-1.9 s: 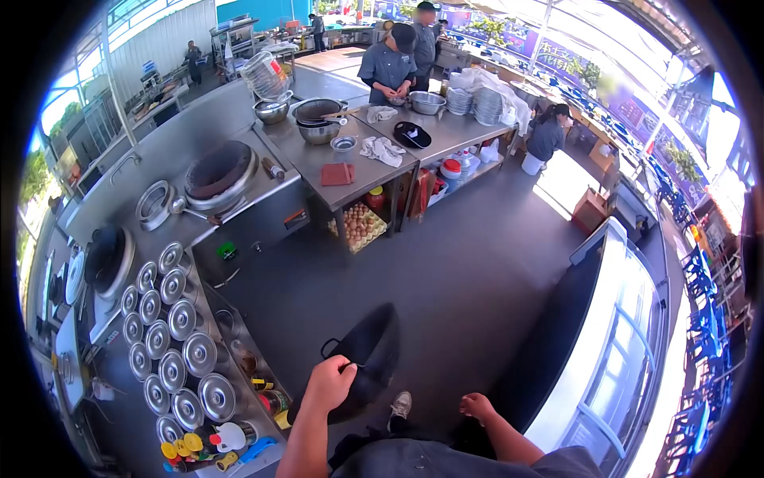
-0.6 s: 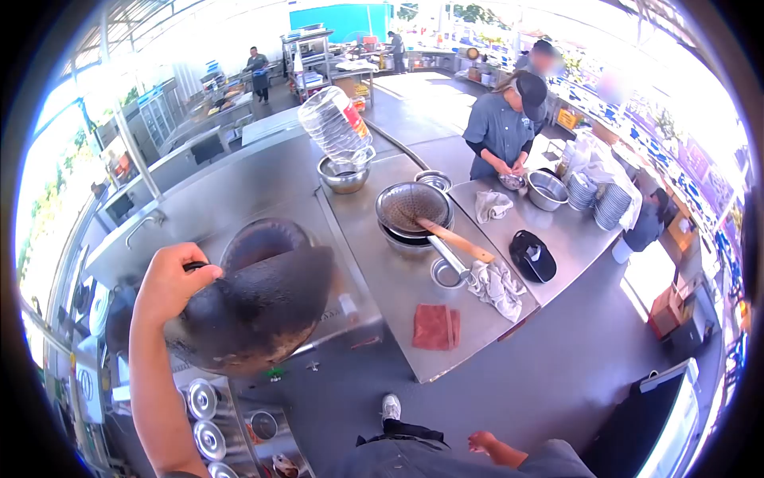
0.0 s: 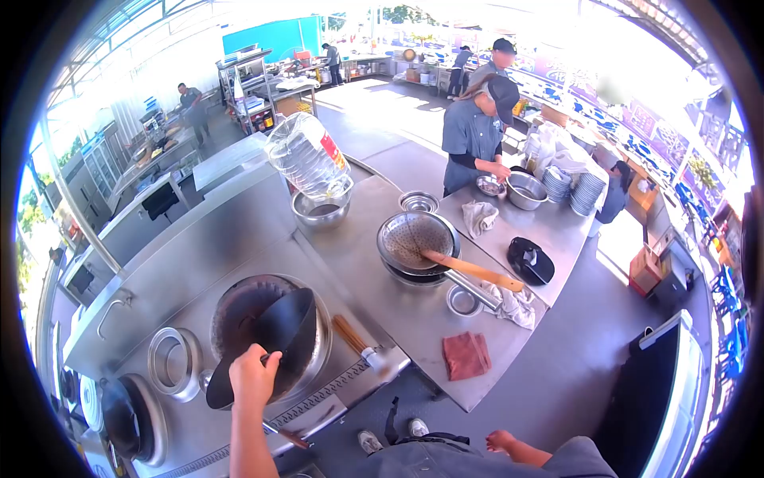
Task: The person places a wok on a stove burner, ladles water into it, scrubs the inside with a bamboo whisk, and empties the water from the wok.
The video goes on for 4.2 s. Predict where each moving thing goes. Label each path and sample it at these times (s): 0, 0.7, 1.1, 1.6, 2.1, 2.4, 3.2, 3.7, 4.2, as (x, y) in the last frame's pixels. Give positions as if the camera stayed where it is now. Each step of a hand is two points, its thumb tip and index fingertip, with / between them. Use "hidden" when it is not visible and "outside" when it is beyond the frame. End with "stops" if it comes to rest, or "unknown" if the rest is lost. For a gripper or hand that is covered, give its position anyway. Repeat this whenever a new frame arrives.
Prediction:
large black wok: (272, 347) (253, 329) stops
long-handled steel ladle: (272, 428) (272, 428) (272, 428) (272, 428) (233, 412) (205, 415) (108, 369) (178, 417) (240, 422)
left hand: (277, 355)/(263, 359) (287, 377)/(284, 383) (286, 376)/(282, 380) (299, 450)/(303, 453) (262, 437)/(266, 433) (241, 437)/(241, 439) (128, 394)/(124, 396) (218, 453)/(212, 453) (285, 453)/(280, 447)
right hand: (485, 437)/(484, 440) (463, 447)/(468, 447) (456, 426)/(457, 432) (462, 419)/(463, 422) (466, 411)/(467, 409) (462, 411)/(463, 413) (453, 412)/(457, 416) (439, 417)/(440, 421) (450, 437)/(449, 438)

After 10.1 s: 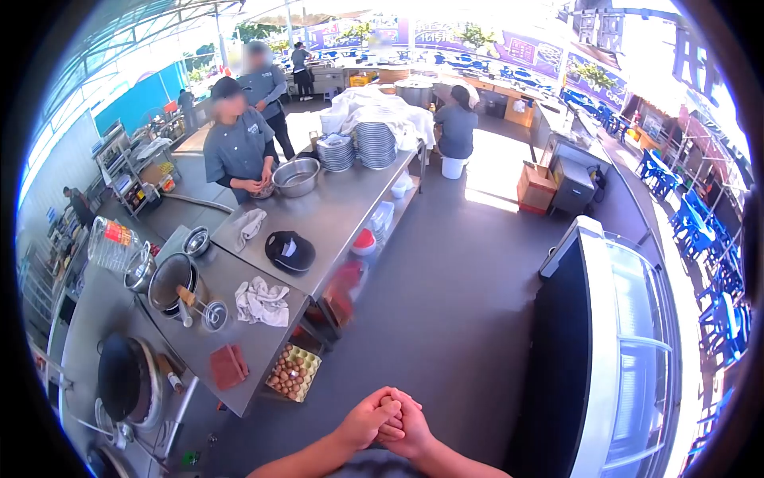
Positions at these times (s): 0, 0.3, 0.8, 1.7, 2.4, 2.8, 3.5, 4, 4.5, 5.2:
left hand: (396, 402)/(407, 401) (347, 437)/(359, 438) (258, 446)/(264, 438) (184, 440)/(185, 437) (169, 403)/(173, 401) (177, 393)/(182, 393) (194, 382)/(200, 382) (189, 386)/(195, 385) (185, 390)/(191, 390) (183, 394)/(189, 394)
right hand: (394, 390)/(402, 413) (346, 428)/(352, 447) (259, 443)/(253, 442) (204, 404)/(202, 410) (271, 392)/(270, 396) (321, 434)/(323, 436) (328, 448)/(326, 451) (316, 435)/(318, 437) (315, 439)/(316, 442) (312, 439)/(313, 442)

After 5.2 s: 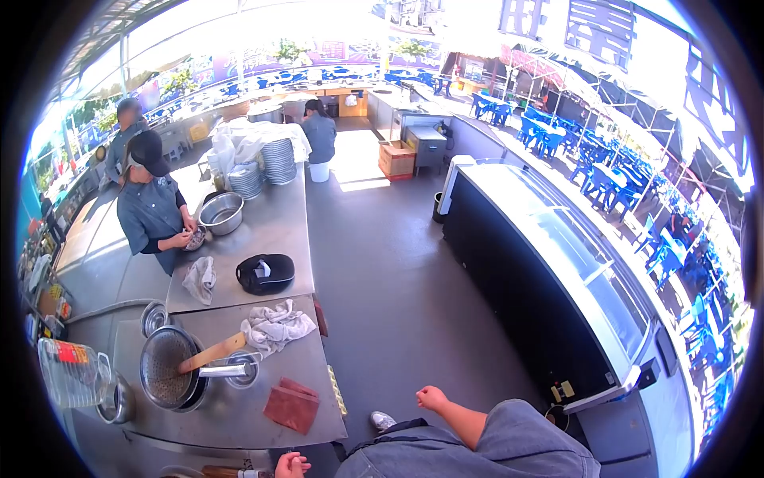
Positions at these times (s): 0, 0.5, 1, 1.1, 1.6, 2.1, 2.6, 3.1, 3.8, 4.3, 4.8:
left hand: (297, 458)/(299, 453) (295, 462)/(297, 457) (293, 470)/(295, 465) (292, 472)/(294, 467) outside outside outside outside unknown

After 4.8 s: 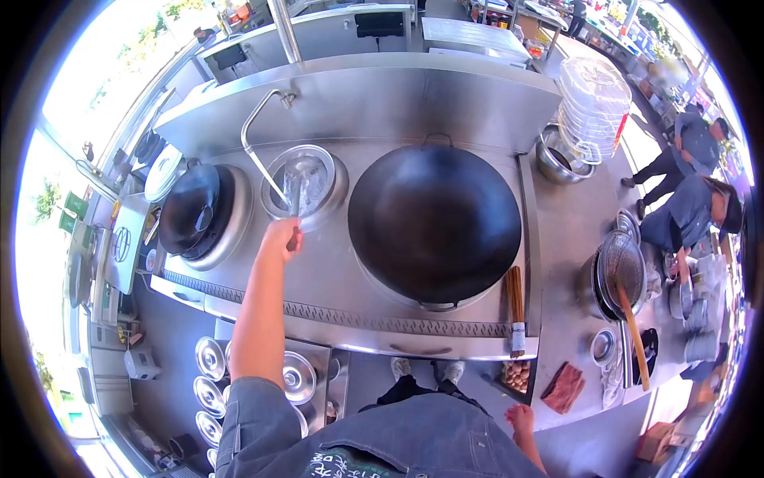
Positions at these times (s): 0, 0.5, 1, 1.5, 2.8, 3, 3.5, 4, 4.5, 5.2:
long-handled steel ladle: (296, 209) (295, 225) (307, 179) (303, 220) (287, 217) (281, 222) (303, 225) (401, 289) (366, 281) (329, 317)
bamboo whisk: (516, 311) (516, 311) (516, 311) (516, 311) (516, 311) (516, 311) (516, 311) (515, 305) (526, 313) (463, 244)
left hand: (298, 222)/(297, 226) (295, 250)/(293, 253) (300, 225)/(296, 224) (291, 244)/(294, 248) (286, 276)/(277, 266) (278, 260)/(273, 257) (281, 269)/(290, 270) (349, 369)/(354, 358) (352, 371)/(346, 357) (347, 373)/(344, 368)
right hand: (517, 403)/(513, 406) (518, 405)/(513, 406) (520, 401)/(517, 402) (519, 407)/(514, 409) (513, 401)/(510, 401) (515, 405)/(512, 405) (523, 390)/(530, 387) (506, 345)/(529, 332) (516, 347)/(513, 341) (480, 269)/(474, 246)

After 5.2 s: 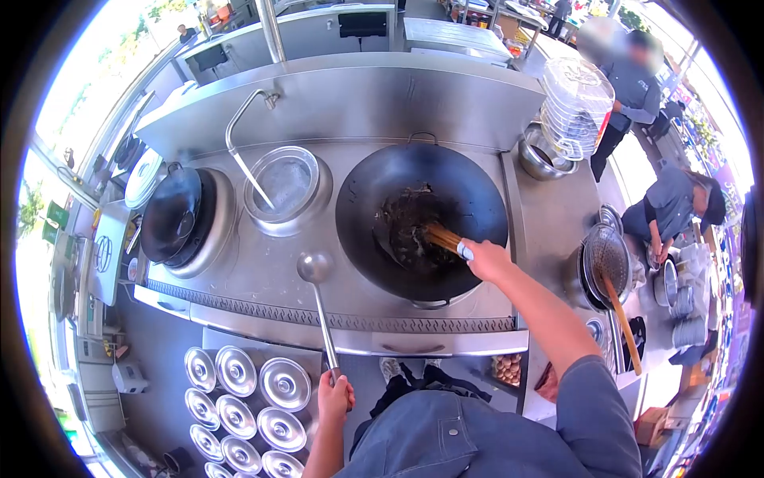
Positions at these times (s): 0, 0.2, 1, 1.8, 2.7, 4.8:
long-handled steel ladle: (323, 320) (324, 320) (329, 306) (256, 235) (271, 319) hidden
bamboo whisk: (451, 241) (416, 224) (400, 205) (470, 214) (431, 248) hidden
left hand: (343, 376)/(339, 371) (346, 380)/(342, 375) (350, 366)/(345, 362) (272, 279)/(263, 277) (282, 360)/(293, 346) unknown
right hand: (470, 266)/(463, 243) (435, 252)/(433, 230) (423, 232)/(421, 213) (488, 233)/(478, 211) (451, 264)/(447, 244) unknown

